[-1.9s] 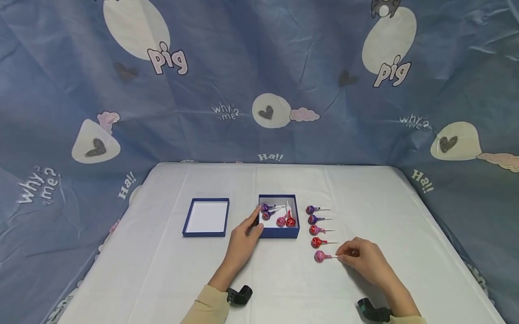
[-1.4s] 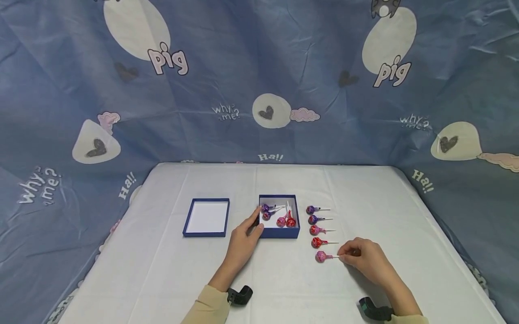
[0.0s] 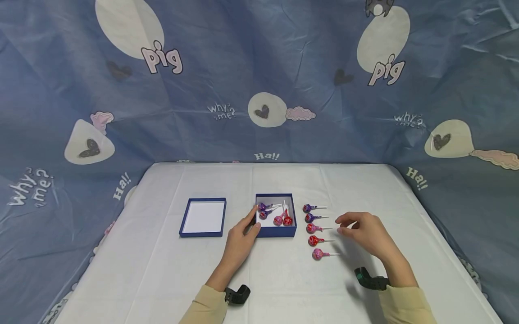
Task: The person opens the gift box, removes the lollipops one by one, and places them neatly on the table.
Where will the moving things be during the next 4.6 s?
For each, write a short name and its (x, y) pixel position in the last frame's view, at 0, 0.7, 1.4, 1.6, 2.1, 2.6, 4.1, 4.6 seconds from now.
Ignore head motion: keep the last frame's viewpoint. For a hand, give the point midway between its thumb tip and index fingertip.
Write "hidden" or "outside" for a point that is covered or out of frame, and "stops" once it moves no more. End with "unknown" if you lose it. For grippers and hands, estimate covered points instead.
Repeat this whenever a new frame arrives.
right hand: (332, 227) (316, 215) (294, 207) (289, 207) (281, 208) (274, 211) (275, 206) (270, 198)

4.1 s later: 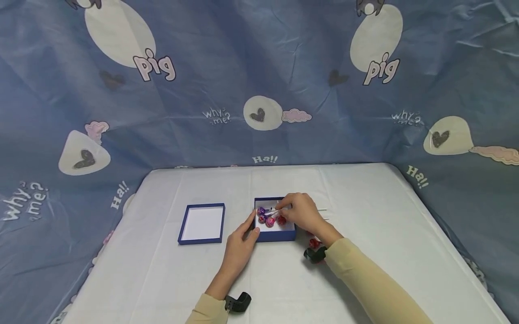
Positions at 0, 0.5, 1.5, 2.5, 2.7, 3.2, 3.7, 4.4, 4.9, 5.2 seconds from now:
red lollipop: (282, 220) (280, 219) (279, 218) (294, 204) (300, 202) (311, 203) (320, 206) (321, 214) stops
right hand: (273, 209) (268, 201) (277, 209) (297, 199) (304, 197) (316, 197) (324, 200) (328, 207) (329, 211) (328, 213)

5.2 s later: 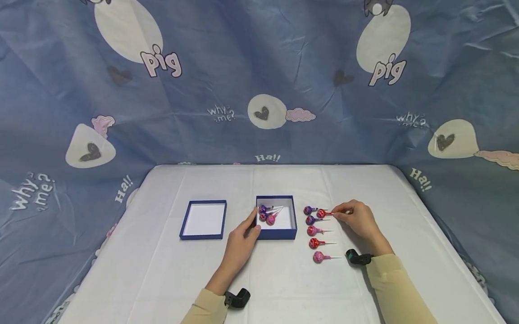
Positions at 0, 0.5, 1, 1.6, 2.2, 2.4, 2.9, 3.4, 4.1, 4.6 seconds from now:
right hand: (329, 213) (329, 213) (330, 213) (328, 200) (299, 199) (290, 203) (277, 209) (269, 213) (265, 220) (267, 222)

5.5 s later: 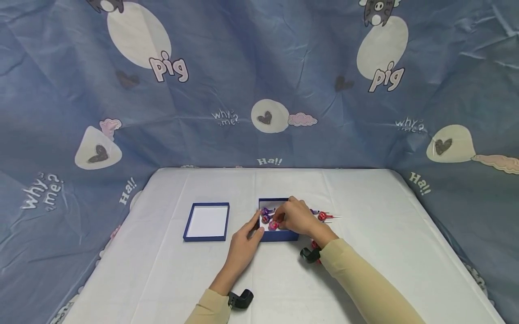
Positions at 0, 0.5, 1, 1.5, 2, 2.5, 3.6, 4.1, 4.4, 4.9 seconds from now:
pink lollipop: (273, 225) (275, 221) (276, 215) (284, 209) (294, 208) (307, 208) (328, 218) (330, 221) stops
right hand: (271, 224) (271, 221) (272, 214) (280, 209) (291, 208) (305, 208) (327, 217) (328, 220) (328, 223) (328, 225)

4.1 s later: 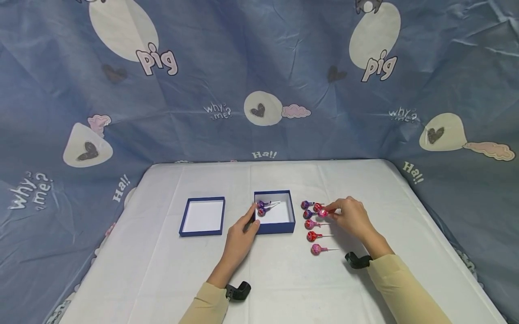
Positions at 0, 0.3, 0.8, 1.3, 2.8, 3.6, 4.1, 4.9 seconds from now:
right hand: (323, 212) (323, 215) (322, 216) (321, 216) (320, 208) (304, 204) (289, 204) (267, 206)

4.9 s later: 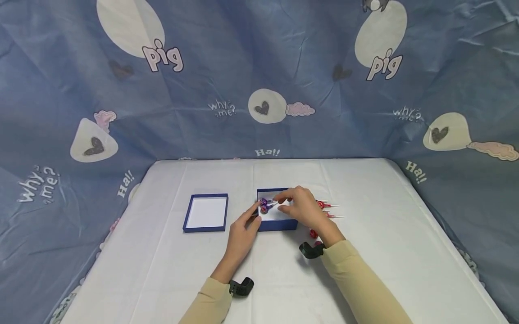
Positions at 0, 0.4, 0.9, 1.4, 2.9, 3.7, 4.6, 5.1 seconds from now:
dark purple lollipop: (265, 209) (265, 209) (265, 209) (265, 212) (265, 209) (271, 200) (299, 199) (312, 207)
right hand: (271, 203) (263, 205) (262, 207) (261, 210) (261, 207) (267, 198) (295, 198) (309, 207)

